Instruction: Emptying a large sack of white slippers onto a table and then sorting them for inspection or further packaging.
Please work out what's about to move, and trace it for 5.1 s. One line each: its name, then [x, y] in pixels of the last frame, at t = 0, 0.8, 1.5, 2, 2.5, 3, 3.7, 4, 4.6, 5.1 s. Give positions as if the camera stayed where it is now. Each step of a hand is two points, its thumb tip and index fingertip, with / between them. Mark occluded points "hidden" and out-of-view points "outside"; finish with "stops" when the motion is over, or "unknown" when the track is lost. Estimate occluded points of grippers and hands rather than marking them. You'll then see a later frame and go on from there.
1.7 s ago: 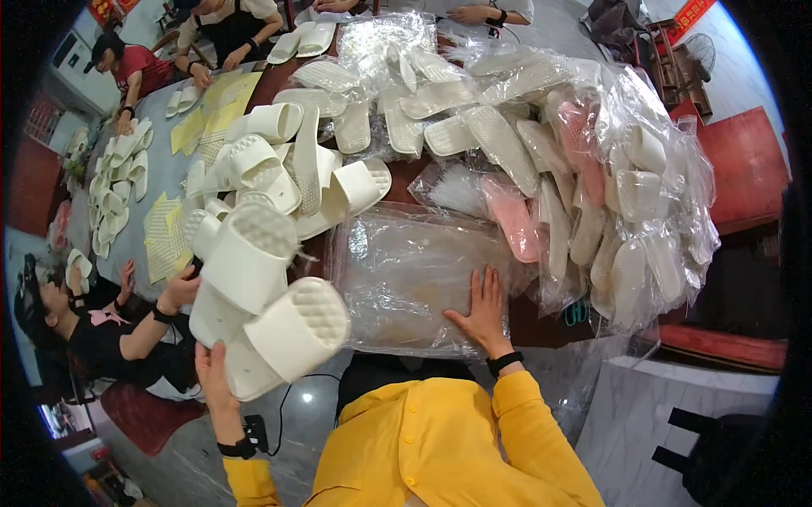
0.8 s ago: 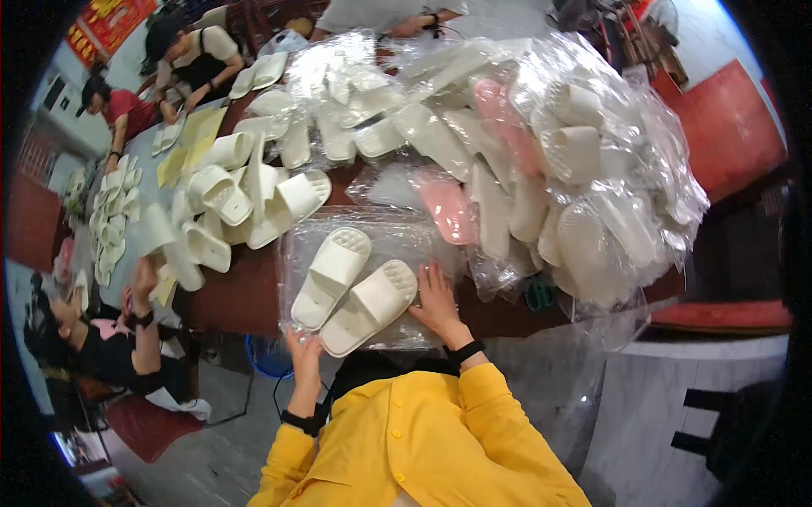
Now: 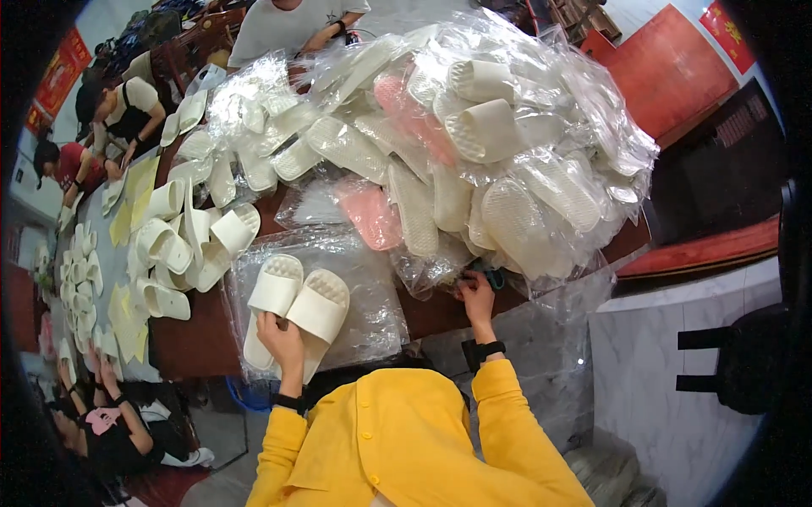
left hand: [288, 319]/[282, 312] [308, 329]/[292, 313] [324, 368]/[324, 352] [279, 373]/[277, 370] [291, 388]/[287, 387] [274, 370]/[270, 373] [269, 373]/[268, 370] [271, 374]/[268, 374] [269, 374]/[267, 373] [273, 363]/[270, 363]
right hand: [463, 281]/[466, 274] [524, 312]/[519, 315] [349, 380]/[357, 376] [416, 340]/[413, 335] [330, 347]/[321, 343] [334, 331]/[311, 320] [315, 354]/[290, 336] [311, 344]/[291, 326] [312, 391]/[304, 387] [332, 356]/[322, 350]

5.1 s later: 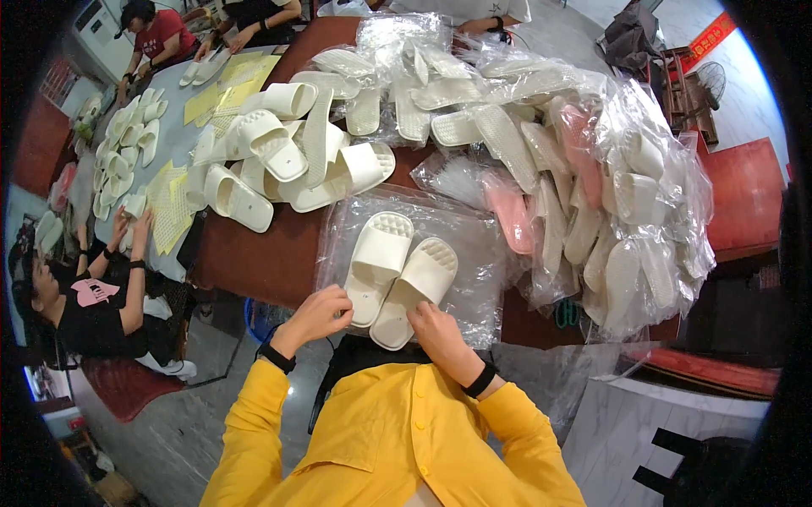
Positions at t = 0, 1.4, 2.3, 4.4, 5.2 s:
white slipper: [377, 266] [372, 255] [370, 248] [225, 248] [225, 248]
left hand: [351, 315]/[345, 312] [396, 285]/[379, 265] [383, 306]/[388, 287] [411, 256]/[412, 255] [410, 254]/[411, 255]
right hand: [417, 329]/[410, 320] [414, 240]/[418, 201] [416, 229]/[417, 228] [421, 255]/[423, 251] [426, 255]/[428, 251]

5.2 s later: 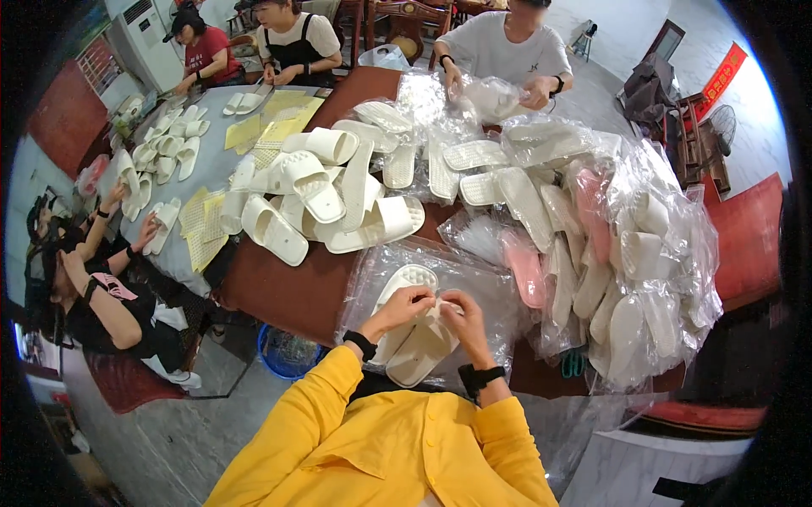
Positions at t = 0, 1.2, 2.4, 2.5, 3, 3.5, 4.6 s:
white slipper: hidden hidden [520, 284] [463, 271] [436, 262] [436, 262] [429, 296]
white slipper: hidden hidden [598, 286] [534, 301] [486, 310] [486, 310] [440, 349]
clear plastic bag: hidden hidden [555, 295] [494, 299] [430, 289] [416, 282] [428, 325]
left hand: [432, 302]/[432, 303] [405, 351]/[415, 324] [415, 351]/[423, 320] [418, 349]/[423, 320] [375, 305]/[383, 295] [392, 323]/[391, 311] [386, 355]/[390, 336]
right hand: [447, 304]/[448, 301] [491, 331]/[490, 327] [600, 366]/[592, 347] [522, 396]/[507, 375] [550, 389]/[556, 378] [490, 354]/[491, 332] [493, 337]/[497, 327]

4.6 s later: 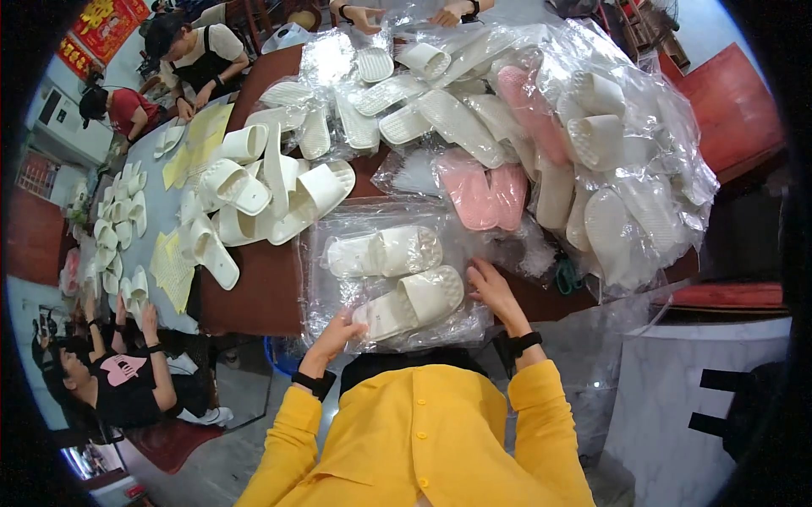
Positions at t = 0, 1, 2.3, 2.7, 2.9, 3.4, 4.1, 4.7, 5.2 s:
white slipper: [384, 252] [391, 242] [391, 242] [391, 241] [395, 239] [356, 242] [314, 251] [357, 260] [357, 260]
white slipper: [409, 304] [407, 298] [407, 300] [391, 287] [394, 284] [364, 294] [361, 295] [406, 278] [406, 278]
left hand: [366, 326]/[366, 305] [350, 294]/[355, 274] [361, 304]/[363, 289] [352, 280]/[342, 256] [363, 262]/[347, 235] [318, 260]/[314, 255] [297, 320]/[291, 309] [353, 322]/[349, 315] [386, 295]/[377, 286]
right hand: [468, 273]/[472, 260] [461, 270]/[467, 242] [449, 268]/[453, 240] [447, 269]/[450, 241] [448, 269]/[451, 243] [443, 274]/[450, 243] [430, 285]/[446, 245] [434, 280]/[447, 244] [517, 279]/[514, 279]

